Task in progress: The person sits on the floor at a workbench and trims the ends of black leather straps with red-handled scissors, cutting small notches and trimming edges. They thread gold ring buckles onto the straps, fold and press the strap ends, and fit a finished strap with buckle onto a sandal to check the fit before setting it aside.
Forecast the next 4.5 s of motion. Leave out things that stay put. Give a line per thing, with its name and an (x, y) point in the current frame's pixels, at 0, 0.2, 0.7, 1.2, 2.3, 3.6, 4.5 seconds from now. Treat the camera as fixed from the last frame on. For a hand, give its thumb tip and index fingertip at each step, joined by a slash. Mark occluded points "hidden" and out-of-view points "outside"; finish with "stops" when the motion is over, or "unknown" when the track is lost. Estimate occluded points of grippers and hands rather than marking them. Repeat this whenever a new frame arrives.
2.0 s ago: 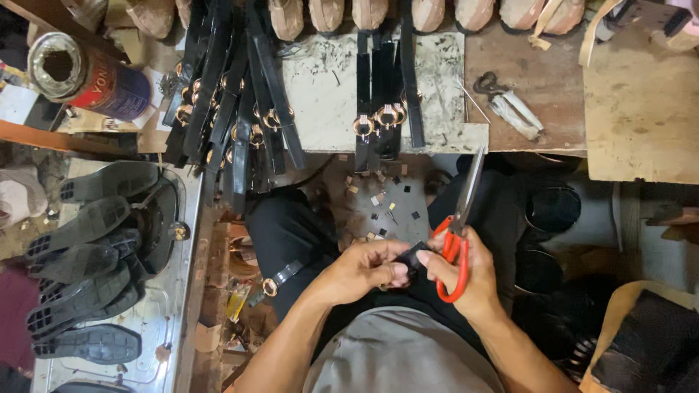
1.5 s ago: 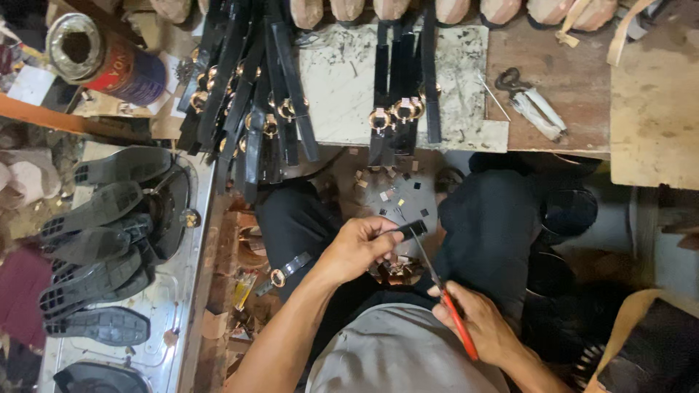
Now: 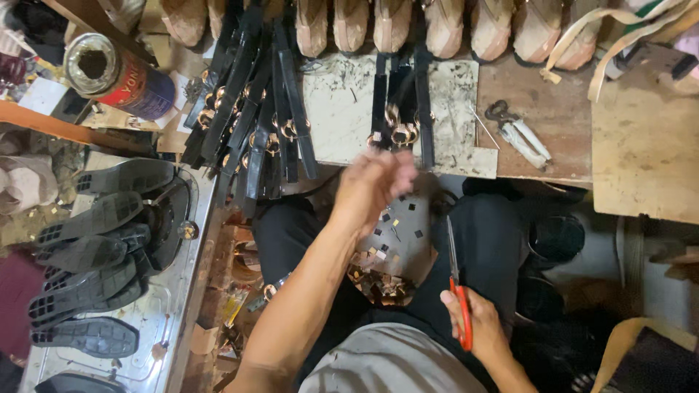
red-handled scissors: (457, 284) (458, 283) (446, 279) (441, 281) (418, 272) (473, 269) (442, 270)
black strap with gold ring: (301, 129) (301, 129) (300, 123) (294, 138) (357, 232) (384, 166) (396, 132)
left hand: (385, 159)/(384, 146) (398, 194)/(407, 186) (317, 137)/(295, 130) (318, 152)/(314, 146) (384, 230)/(377, 231) (380, 203)/(379, 195) (302, 137)/(286, 122)
right hand: (445, 295)/(450, 311) (446, 295)/(449, 307) (433, 290)/(438, 302) (429, 296)/(443, 305) (407, 289)/(407, 271) (466, 284)/(455, 283) (430, 286)/(440, 287)

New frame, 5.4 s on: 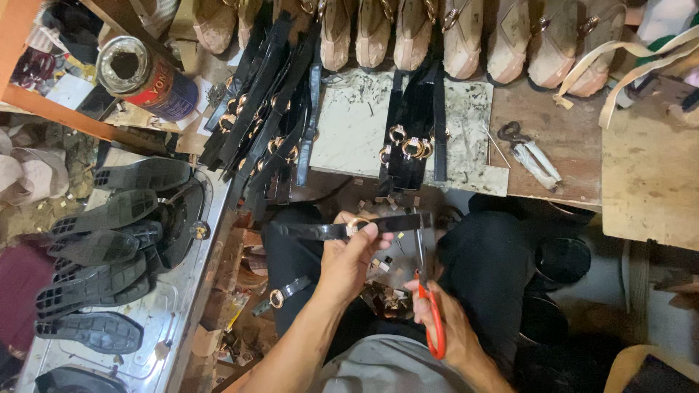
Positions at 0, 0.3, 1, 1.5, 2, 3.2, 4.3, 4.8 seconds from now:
red-handled scissors: (423, 284) (422, 285) (427, 291) (456, 291) (456, 298) (423, 280) (430, 285) (452, 287)
black strap with gold ring: (359, 227) (365, 240) (364, 243) (411, 194) (415, 149) (415, 149) (415, 149) hidden
black strap with gold ring: (309, 133) (309, 133) (309, 133) (309, 133) (311, 126) (365, 226) (368, 231) (418, 148)
left hand: (371, 228)/(363, 228) (377, 241)/(370, 241) (376, 244)/(370, 242) (414, 209)/(409, 204) (316, 143)/(305, 132) (385, 231)/(376, 215) (390, 236)/(384, 221) (413, 169)/(412, 127)
right hand: (418, 299)/(410, 289) (418, 299)/(408, 288) (420, 305)/(415, 307) (450, 304)/(439, 307) (449, 308)/(440, 316) (416, 294)/(410, 283) (423, 300)/(414, 301) (446, 300)/(434, 302)

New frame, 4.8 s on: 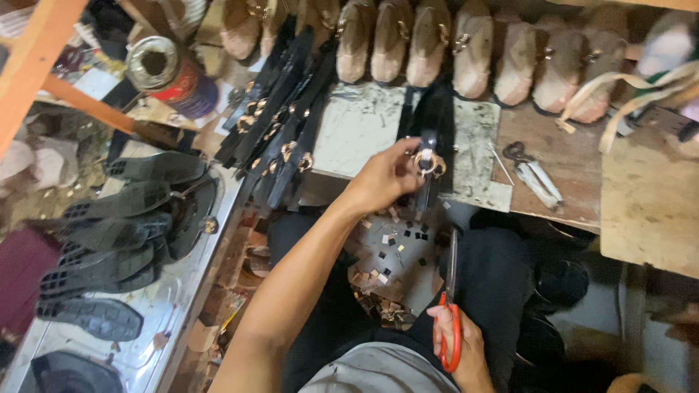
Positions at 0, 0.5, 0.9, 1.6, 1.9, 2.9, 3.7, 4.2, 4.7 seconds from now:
red-handled scissors: (450, 301) (442, 294) (431, 297) (426, 301) (421, 301) (435, 297) (445, 300) (424, 302) (422, 296)
black strap with gold ring: (305, 162) (299, 142) (329, 161) (346, 231) (363, 243) (379, 238) (429, 166) stops
black strap with gold ring: hidden hidden hidden (306, 166) (306, 166) (306, 166) (308, 158) (326, 162) (369, 230)
left hand: (420, 182)/(422, 142) (302, 147)/(294, 139) (318, 152)/(313, 160) (353, 230)/(351, 232) (369, 242)/(364, 245) (388, 244)/(385, 241) (333, 164)/(323, 155) (335, 161)/(326, 159) (372, 232)/(373, 229)
right hand: (444, 313)/(431, 315) (435, 305)/(428, 312) (422, 309)/(418, 312) (417, 316)/(410, 307) (413, 316)/(407, 304) (430, 312)/(417, 310) (439, 313)/(429, 317) (418, 313)/(415, 327) (418, 311)/(408, 300)

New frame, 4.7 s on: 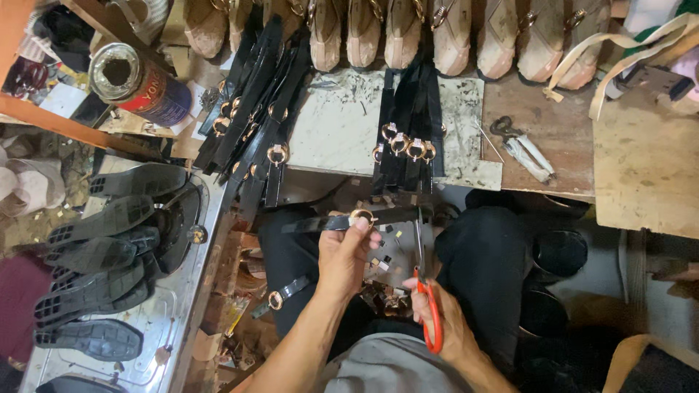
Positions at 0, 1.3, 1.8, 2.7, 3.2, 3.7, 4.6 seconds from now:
red-handled scissors: (422, 279) (436, 283) (447, 282) (408, 300) (334, 307) (362, 314) (411, 296)
black strap with gold ring: (360, 219) (392, 192) (452, 179) stops
black strap with gold ring: hidden hidden hidden (255, 120) hidden hidden (353, 250)
left hand: (363, 222)/(365, 218) (398, 200)/(384, 197) (344, 143)/(330, 129) (281, 141)/(266, 136) unknown
right hand: (418, 296)/(408, 285) (436, 295)/(420, 298) (444, 294)/(430, 300) (397, 312)/(404, 326) (338, 328)/(342, 330) (354, 336)/(364, 343) (404, 310)/(401, 298)

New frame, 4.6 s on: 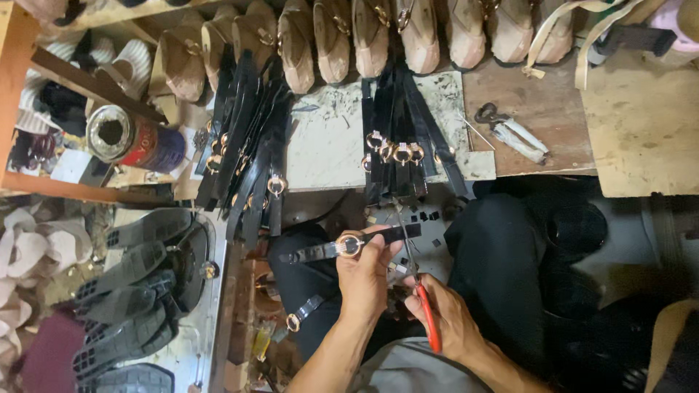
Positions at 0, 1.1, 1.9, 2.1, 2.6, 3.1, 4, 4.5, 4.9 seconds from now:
red-handled scissors: (417, 283) (437, 280) (456, 269) (449, 271) (437, 274) (450, 243) (427, 276) (438, 277) (451, 279)
black strap with gold ring: (349, 246) (375, 203) (422, 129) (422, 129) (422, 129) (422, 129) (422, 129) (422, 129) hidden
black strap with gold ring: hidden hidden hidden (227, 179) (237, 194) (364, 244) (358, 243) (364, 239) (423, 162)
left hand: (377, 239)/(369, 238) (400, 225)/(396, 213) (278, 168)/(267, 149) (252, 187)/(239, 175) (217, 190)/(219, 193) (364, 246)/(362, 236) (364, 244)/(363, 238) (372, 240)/(368, 232) (427, 166)/(422, 149)
right hand: (411, 297)/(409, 287) (436, 299)/(424, 296) (453, 282)/(445, 287) (442, 284)/(438, 291) (427, 292)/(427, 291) (424, 277)/(430, 262) (422, 291)/(416, 283) (435, 293)/(423, 292) (449, 290)/(436, 294)

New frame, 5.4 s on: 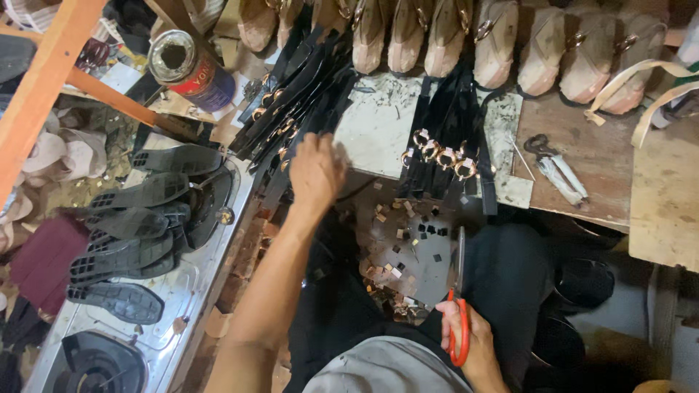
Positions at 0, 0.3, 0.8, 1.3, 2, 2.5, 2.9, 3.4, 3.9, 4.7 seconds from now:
red-handled scissors: (457, 297) (431, 295) (431, 294) (431, 292) (431, 295) (432, 301) (445, 298) (460, 298) (428, 296) (419, 274)
black strap with gold ring: (314, 144) (314, 137) (381, 210) (379, 236) (383, 246) (379, 242) (419, 209) hidden hidden hidden
black strap with gold ring: hidden hidden hidden hidden hidden hidden hidden hidden (280, 151) (373, 265)
left hand: (339, 154)/(329, 134) (329, 147)/(321, 142) (367, 206)/(367, 201) (364, 233)/(362, 231) (368, 244)/(367, 240) (364, 239)/(362, 236) (415, 195)/(410, 188) (377, 153)/(368, 136) (308, 168)/(293, 150) (377, 239)/(371, 240)
right hand: (450, 307)/(438, 310) (423, 305)/(419, 317) (427, 313)/(418, 298) (425, 307)/(416, 295) (426, 311)/(417, 298) (423, 314)/(415, 315) (441, 308)/(424, 308) (455, 309)/(440, 312) (421, 306)/(416, 318) (393, 302)/(397, 287)

